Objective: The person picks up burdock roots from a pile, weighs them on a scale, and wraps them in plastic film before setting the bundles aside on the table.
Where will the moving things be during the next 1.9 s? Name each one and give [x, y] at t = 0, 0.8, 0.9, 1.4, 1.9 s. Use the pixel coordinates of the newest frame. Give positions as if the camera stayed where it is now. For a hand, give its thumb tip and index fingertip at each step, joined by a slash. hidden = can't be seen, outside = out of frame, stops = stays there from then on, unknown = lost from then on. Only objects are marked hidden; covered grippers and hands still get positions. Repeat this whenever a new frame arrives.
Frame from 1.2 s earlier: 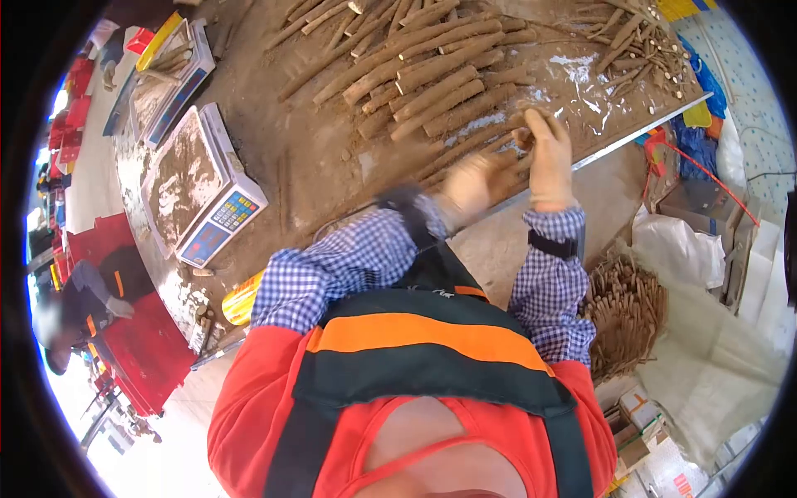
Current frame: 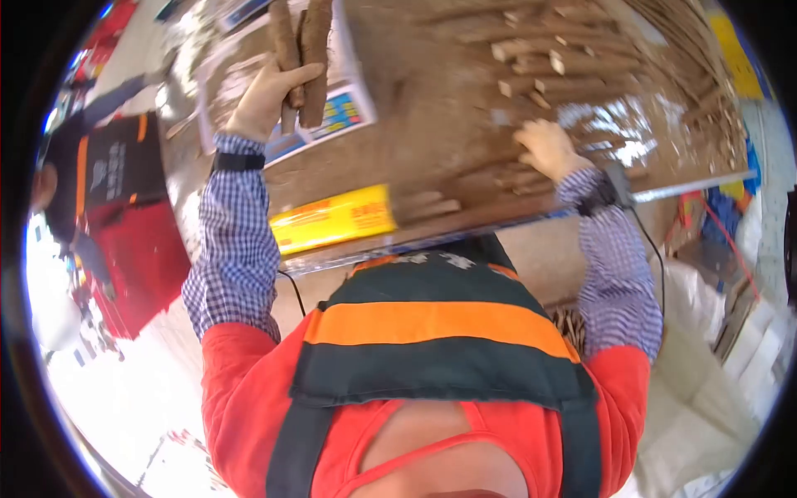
bunch of brown burdock roots: [303, 62] [234, 91] [234, 91] [251, 73] [234, 97]
left hand: [321, 68]/[315, 74] [177, 115]/[190, 94] [170, 115]/[184, 110] [217, 78]/[231, 71] [216, 102]/[235, 81]
right hand: [526, 160]/[522, 142] [263, 68]/[309, 53] [282, 57]/[321, 56] [255, 80]/[282, 58] [224, 134]/[238, 120]

